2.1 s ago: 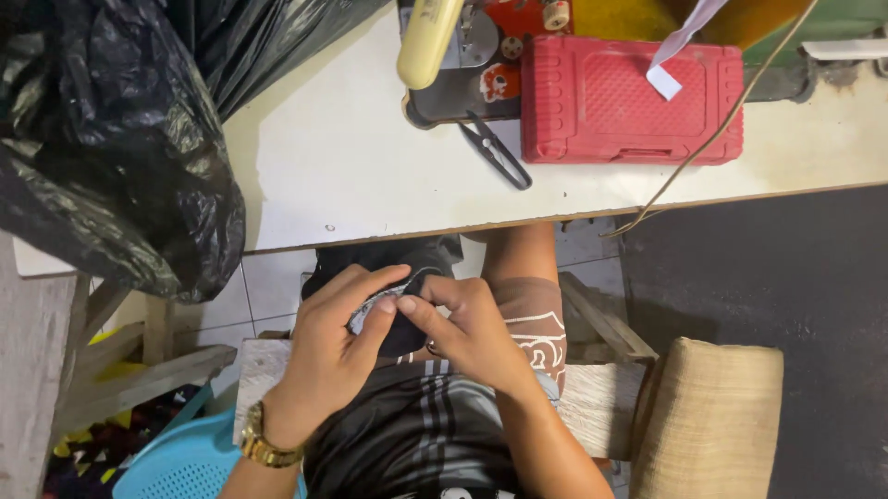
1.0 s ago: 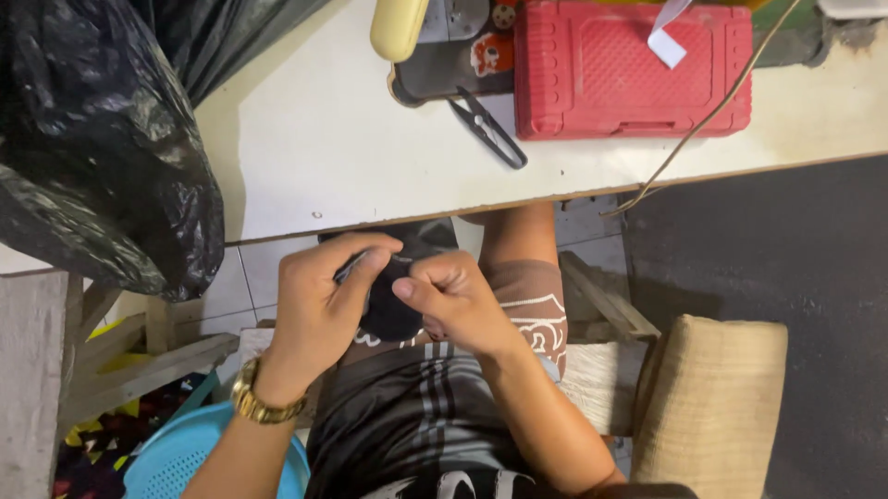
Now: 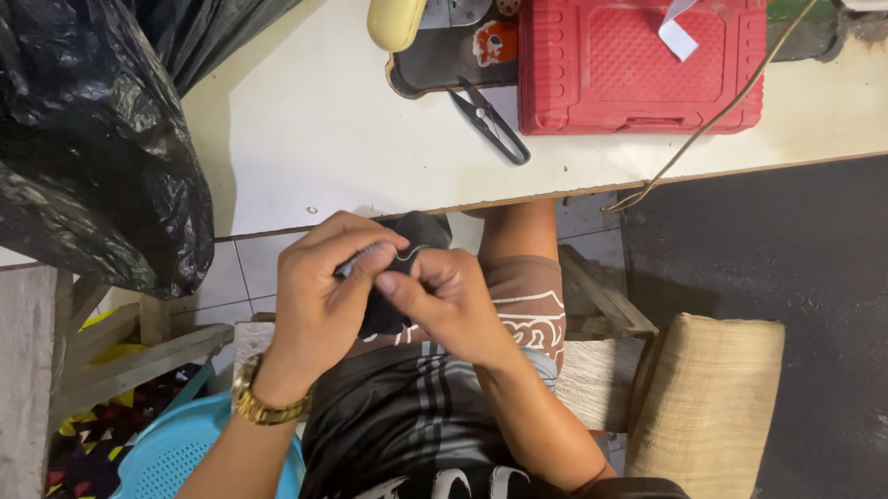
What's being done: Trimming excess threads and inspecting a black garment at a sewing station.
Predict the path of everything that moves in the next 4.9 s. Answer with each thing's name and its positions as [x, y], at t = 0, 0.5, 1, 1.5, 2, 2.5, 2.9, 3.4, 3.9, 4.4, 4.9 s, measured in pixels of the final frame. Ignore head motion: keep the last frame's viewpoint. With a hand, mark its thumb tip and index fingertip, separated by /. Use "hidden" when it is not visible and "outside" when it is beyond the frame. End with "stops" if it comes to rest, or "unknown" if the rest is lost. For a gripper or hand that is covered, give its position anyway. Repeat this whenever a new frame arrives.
black garment: [393, 270] [389, 293] [393, 275] [402, 277] [398, 279] [392, 268] [402, 272] [403, 267] [394, 286] [394, 276] [399, 286]
left hand: [383, 230]/[403, 230] [407, 271]/[426, 248] [401, 226]/[420, 227] [397, 218]/[412, 235] [371, 272]/[404, 264] [390, 286]/[416, 303] [409, 272]/[427, 296] [426, 299]/[438, 290] [409, 252]/[425, 246] [404, 228]/[418, 237] [412, 283]/[421, 254]
right hand: [373, 283]/[405, 314] [400, 283]/[433, 310] [382, 295]/[429, 322] [374, 322]/[416, 345] [404, 287]/[439, 317] [382, 344]/[421, 369] [398, 343]/[427, 374] [429, 313]/[440, 356] [408, 299]/[435, 331] [381, 305]/[413, 349] [420, 264]/[428, 307]

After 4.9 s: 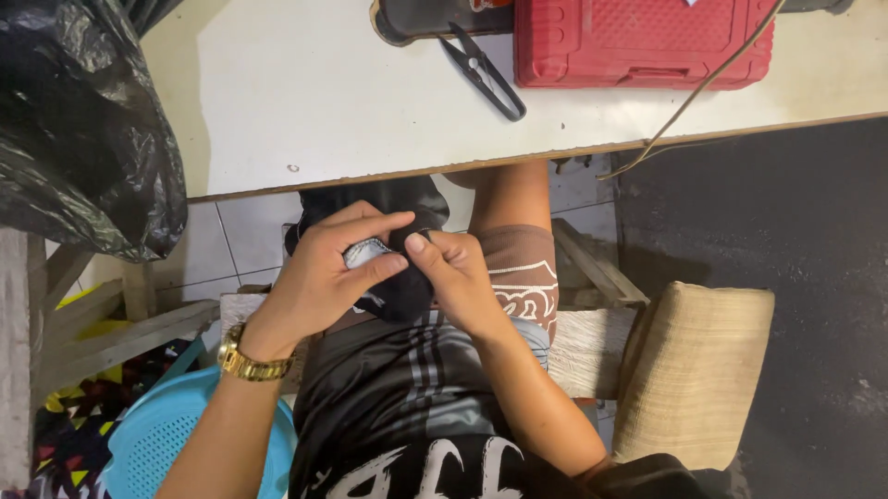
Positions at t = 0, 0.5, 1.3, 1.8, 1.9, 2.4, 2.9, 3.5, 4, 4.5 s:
black garment: [388, 256] [376, 256] [366, 259] [361, 257] [363, 251] [365, 263] [360, 260] [366, 269] [382, 269] [379, 272]
left hand: [402, 251]/[411, 222] [372, 233]/[387, 233] [376, 201]/[400, 219] [360, 287]/[355, 282] [361, 284]/[361, 268] [356, 234]/[377, 233] [384, 259]/[390, 259] [421, 252]/[420, 253] [413, 220]/[414, 229] [407, 241]/[413, 225]
right hand: [410, 235]/[418, 279] [353, 323]/[395, 355] [369, 293]/[410, 327] [344, 323]/[386, 339] [353, 295]/[396, 331] [360, 304]/[411, 330] [378, 269]/[414, 304] [397, 293]/[423, 314] [403, 286]/[436, 323] [418, 255]/[431, 299]

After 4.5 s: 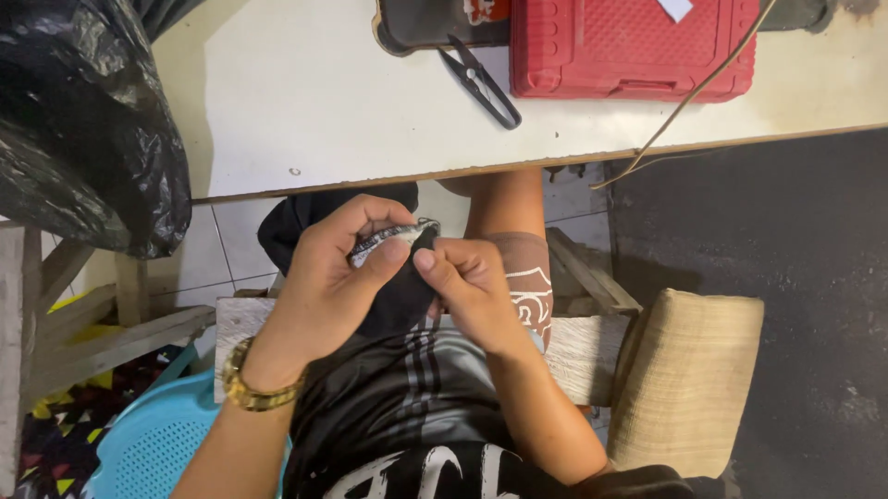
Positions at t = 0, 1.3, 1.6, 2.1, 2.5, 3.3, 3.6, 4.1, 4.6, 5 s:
black garment: [382, 270] [374, 270] [379, 277] [381, 248] [365, 246] [367, 239] [370, 226] [385, 256] [410, 249] [436, 228]
left hand: [409, 240]/[414, 226] [384, 198]/[388, 209] [385, 234]/[398, 256] [368, 285]/[373, 275] [353, 264]/[372, 272] [379, 235]/[378, 253] [390, 237]/[382, 255] [386, 216]/[392, 242] [423, 295]/[423, 247] [333, 238]/[340, 271]
right hand: [418, 255]/[431, 299] [373, 284]/[407, 324] [402, 263]/[417, 263] [465, 181]/[464, 198] [367, 293]/[392, 321] [383, 265]/[432, 296] [380, 259]/[422, 285] [384, 284]/[417, 321] [482, 249]/[494, 247] [535, 225]/[533, 234]

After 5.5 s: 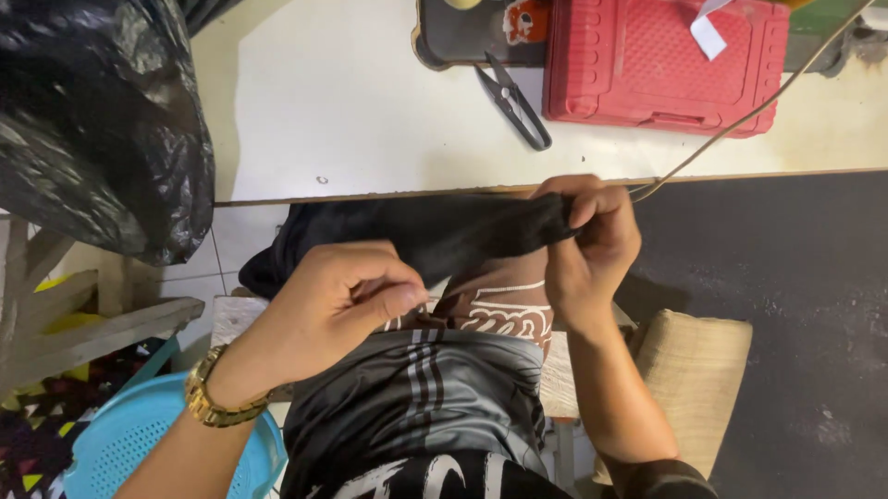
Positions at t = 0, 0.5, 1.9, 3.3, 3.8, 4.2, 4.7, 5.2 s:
black garment: [423, 236] [454, 237] [445, 270] [410, 256] [408, 251] [412, 248] [467, 254] [439, 245]
black thread snips: [515, 104] [515, 104] [503, 141] [537, 324] [516, 319] [534, 314] [670, 392] [539, 337]
left hand: [418, 287]/[428, 296] [444, 254]/[441, 257] [460, 330]/[482, 318] [471, 310]/[463, 251] [471, 322]/[453, 282] [478, 323]/[464, 306] [614, 374]/[634, 382] [503, 326]/[497, 308]
right hand: [552, 208]/[579, 230] [533, 217]/[535, 209] [499, 155]/[498, 135] [541, 306]/[496, 327] [509, 323]/[499, 337] [554, 322]/[491, 303] [656, 403]/[634, 362] [519, 348]/[520, 346]

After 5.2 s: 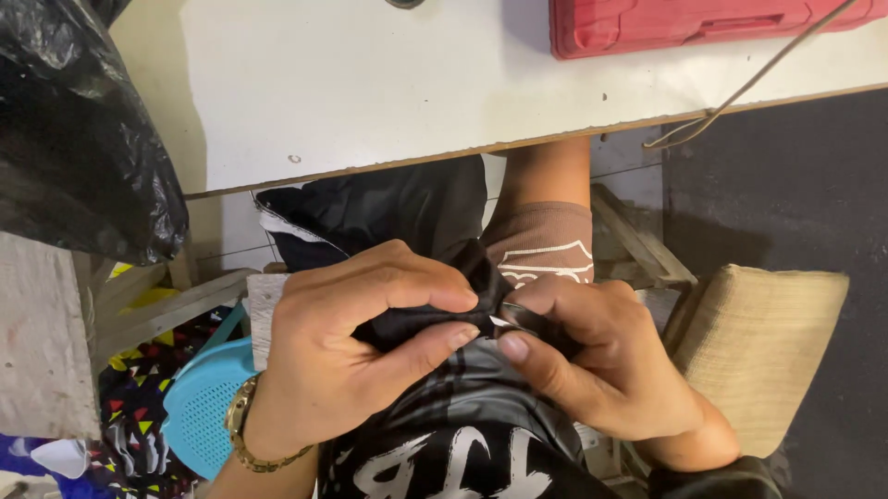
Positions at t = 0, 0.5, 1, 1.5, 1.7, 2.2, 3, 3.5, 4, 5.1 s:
black garment: [395, 233] [416, 230] [423, 234] [417, 239] [417, 236] [419, 237] [414, 234] [422, 238] [418, 237] [413, 242]
black thread snips: [534, 327] [518, 317] [503, 321] [522, 321] [520, 324] [515, 309] [523, 312] [526, 317] [512, 315] [539, 296]
left hand: [477, 324]/[470, 303] [476, 308]/[464, 301] [473, 327]/[463, 319] [463, 324]/[456, 317] [466, 324]/[455, 313] [463, 312]/[455, 310] [460, 318]/[449, 310] [470, 325]/[454, 323] [471, 334]/[455, 333] [465, 327]/[459, 294]
right hand: [508, 342]/[515, 336] [493, 331]/[497, 320] [488, 328]/[489, 319] [501, 333]/[506, 334] [495, 334]/[507, 337] [490, 320]/[496, 312] [501, 328]/[500, 328] [500, 323]/[516, 325] [503, 329]/[506, 340] [502, 332]/[493, 271]

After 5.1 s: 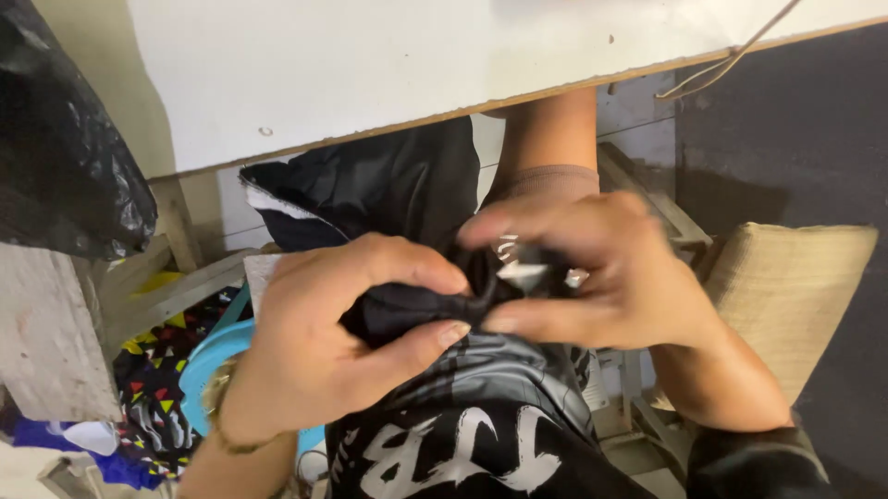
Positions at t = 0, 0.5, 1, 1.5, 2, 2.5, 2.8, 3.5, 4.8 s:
black garment: [395, 222] [377, 220] [376, 220] [381, 212] [387, 211] [388, 212] [388, 210] [391, 212] [382, 225]
black thread snips: [538, 274] [524, 329] [492, 302] [544, 266] [502, 297] [518, 279] [507, 292] [540, 291] [483, 317]
left hand: [457, 313]/[449, 277] [409, 315]/[380, 296] [411, 310]/[405, 318] [393, 282]/[420, 318] [392, 282]/[412, 313] [391, 284]/[416, 317] [382, 279]/[412, 310] [394, 279]/[415, 319] [417, 311]/[380, 320]
right hand: [498, 315]/[488, 249] [496, 347]/[505, 348] [464, 315]/[478, 326] [510, 284]/[528, 307] [470, 307]/[491, 325] [486, 286]/[499, 299] [468, 299]/[497, 321] [465, 323]/[467, 282] [456, 329]/[464, 331]

